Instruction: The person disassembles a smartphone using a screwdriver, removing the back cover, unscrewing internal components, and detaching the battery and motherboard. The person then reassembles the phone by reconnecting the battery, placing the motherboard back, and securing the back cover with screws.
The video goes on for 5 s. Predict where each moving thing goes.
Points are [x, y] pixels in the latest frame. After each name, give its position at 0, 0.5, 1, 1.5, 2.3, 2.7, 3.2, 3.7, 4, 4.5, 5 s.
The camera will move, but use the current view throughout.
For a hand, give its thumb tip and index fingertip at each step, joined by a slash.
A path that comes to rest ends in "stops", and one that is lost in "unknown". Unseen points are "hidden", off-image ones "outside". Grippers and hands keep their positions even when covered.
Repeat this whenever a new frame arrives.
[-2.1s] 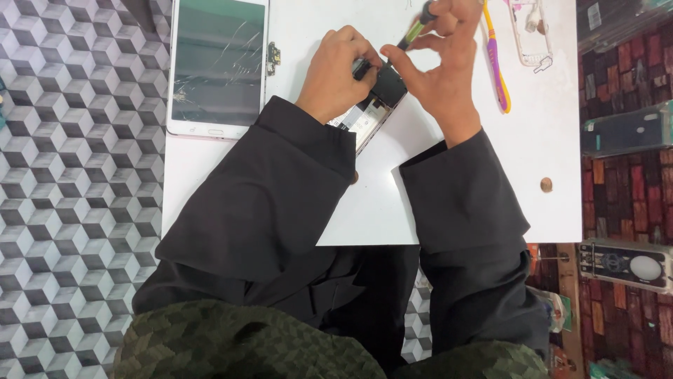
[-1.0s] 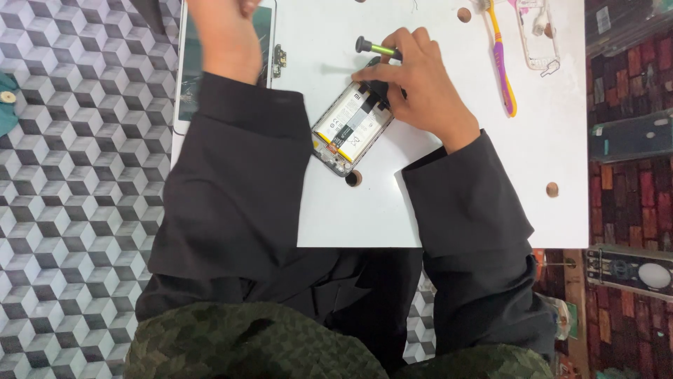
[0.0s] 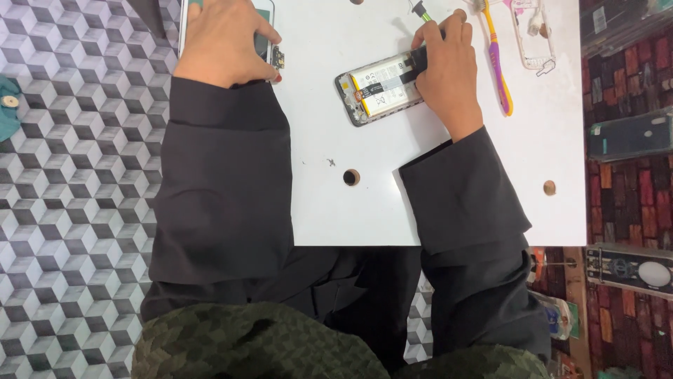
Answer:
green and black screwdriver: [426, 17] [427, 18] [426, 16] [425, 16] [407, 20] [408, 21] [407, 20] [406, 21] [406, 21] [377, 47] [362, 63]
small circuit board: [278, 58] [282, 62] [326, 71] [342, 68] hidden hidden hidden hidden hidden [352, 123] [355, 127]
left hand: [277, 82]/[273, 41] [284, 82]/[275, 55] [328, 76]/[311, 65] [328, 57]/[338, 48] [341, 124]/[353, 121] [354, 131]/[355, 122] [353, 125]/[356, 124] [356, 125]/[357, 121] [353, 119]/[357, 117] [345, 117]/[345, 109] [347, 123]/[342, 112]
right hand: [431, 67]/[419, 42] [433, 66]/[420, 43] [432, 66]/[420, 43] [430, 66]/[419, 44] [423, 67]/[404, 49] [424, 69]/[403, 50] [423, 68]/[402, 49] [421, 68]/[402, 49] [422, 68]/[402, 48] [375, 116]/[366, 81] [362, 133]/[359, 84]

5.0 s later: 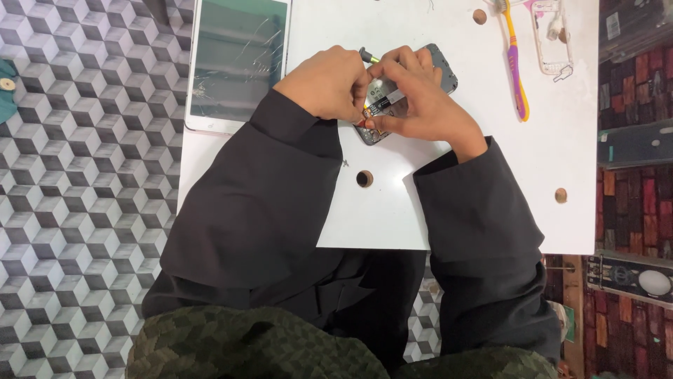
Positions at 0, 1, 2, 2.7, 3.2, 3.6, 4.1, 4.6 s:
opened smartphone with exposed battery: [397, 97] [396, 95] [397, 96] [406, 81] stops
green and black screwdriver: [373, 60] [374, 53] [375, 54] [401, 35] [401, 32] [399, 33] [390, 33] [387, 33]
small circuit board: [364, 125] [362, 123] [362, 123] [370, 95] stops
left hand: [355, 121]/[351, 109] [355, 120]/[354, 107] [353, 118]/[354, 107] [366, 81]/[364, 72] stops
right hand: [370, 131]/[369, 81] [368, 128]/[367, 81] [367, 130]/[366, 79] [372, 105]/[382, 65] [371, 106]/[382, 61] [371, 103]/[380, 64] [372, 104]/[375, 64] [369, 107]/[375, 57]

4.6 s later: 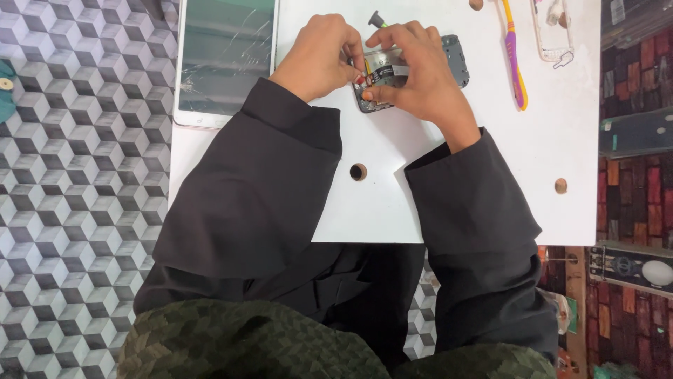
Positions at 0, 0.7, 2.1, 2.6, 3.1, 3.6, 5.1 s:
green and black screwdriver: [382, 24] [408, 19] [385, 65] stops
left hand: [357, 73]/[354, 65] [363, 89]/[358, 83] [350, 70]/[352, 61] stops
right hand: [365, 100]/[370, 49] [397, 61]/[400, 47] [372, 104]/[361, 85] [368, 104]/[362, 83] [368, 103]/[363, 86] [368, 102]/[360, 86] [360, 114]/[364, 93]

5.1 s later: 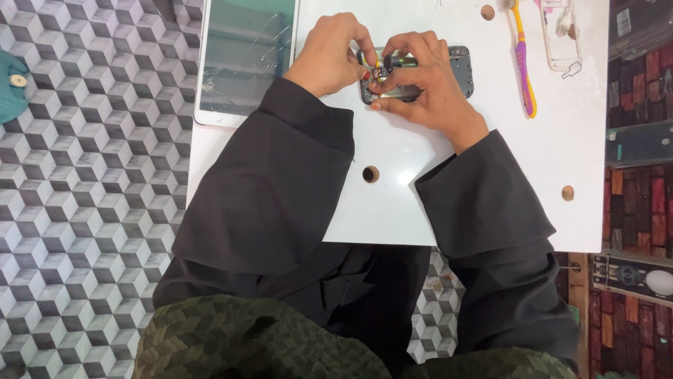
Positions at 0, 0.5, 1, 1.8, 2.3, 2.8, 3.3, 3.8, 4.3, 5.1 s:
opened smartphone with exposed battery: [412, 75] [413, 74] [411, 71] [410, 71] [409, 72] [409, 71] [408, 72] [404, 88] [405, 89] [394, 66]
green and black screwdriver: [402, 62] [404, 63] [413, 64] [411, 72] [408, 75] [409, 79] [413, 71] [473, 17] [485, 39] [442, 30]
left hand: [362, 69]/[365, 61] [360, 69]/[362, 62] [359, 67]/[360, 57] [361, 69]/[360, 59] [362, 66]/[362, 58] [360, 65]/[363, 57] [361, 68]/[361, 62] [355, 86]/[355, 82] [371, 99]/[363, 88] [372, 115]/[377, 85]
right hand: [373, 113]/[378, 92] [372, 111]/[378, 94] [373, 105]/[376, 82] [376, 105]/[376, 85] [377, 102]/[376, 87] [377, 103]/[376, 90] [376, 103]/[377, 90] [447, 34]/[444, 27] [443, 41]/[459, 42] [444, 58]/[415, 35]

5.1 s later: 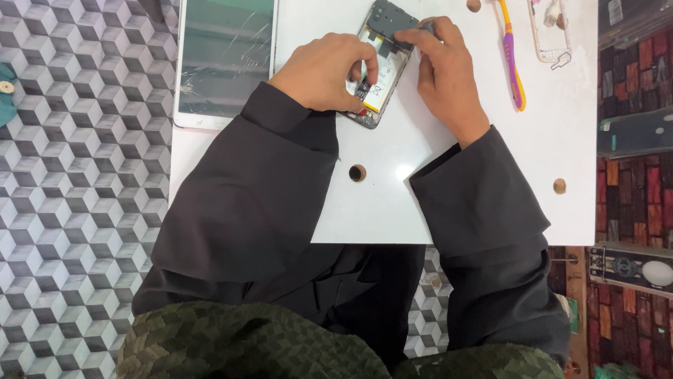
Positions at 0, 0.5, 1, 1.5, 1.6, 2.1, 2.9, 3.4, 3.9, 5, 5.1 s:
green and black screwdriver: [427, 27] [433, 24] [426, 26] [424, 25] [425, 26] [427, 20] [427, 19] [415, 23] [453, 37] [438, 19] [434, 18]
left hand: [360, 115]/[363, 84] [358, 115]/[372, 77] [364, 117]/[381, 52] [383, 93]/[379, 47] [381, 90]/[379, 47] [379, 74]/[383, 33] [378, 72]/[389, 44] [379, 70]/[385, 43] [380, 56]/[381, 27] stops
right hand: [430, 56]/[400, 33] [407, 47]/[412, 15] [410, 47]/[410, 15] [409, 44]/[405, 8] [408, 45]/[407, 9] [409, 46]/[408, 7] [410, 44]/[408, 10] [414, 46]/[391, 21] [468, 10]/outside [472, 15]/outside [470, 16]/outside

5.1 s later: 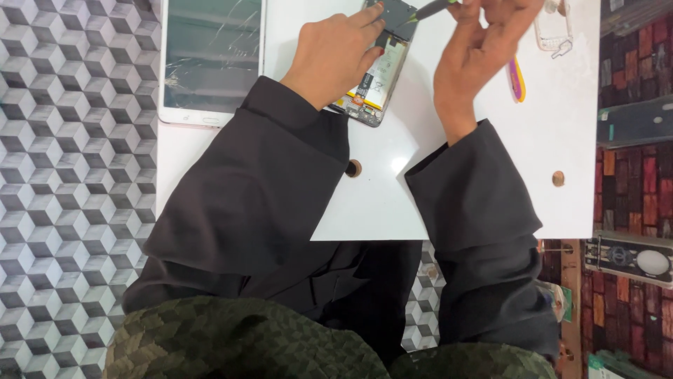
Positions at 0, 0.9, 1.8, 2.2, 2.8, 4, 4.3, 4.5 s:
opened smartphone with exposed battery: [381, 63] [384, 65] [384, 66] [384, 64] [382, 62] [377, 80] [382, 84] [386, 80]
green and black screwdriver: [434, 7] [412, 11] [404, 8] [398, 7] [415, 1] [437, 21] [451, 18] [462, 16]
left hand: [378, 51]/[379, 23] [378, 51]/[378, 26] [373, 49]/[378, 26] [362, 47]/[377, 23] [356, 48]/[379, 17] [376, 55]/[386, 5] [387, 62]/[396, 17] [406, 85]/[404, 7]
right hand: [471, 5]/outside outside outside outside outside [413, 27]/[427, 13] outside/[454, 1] outside

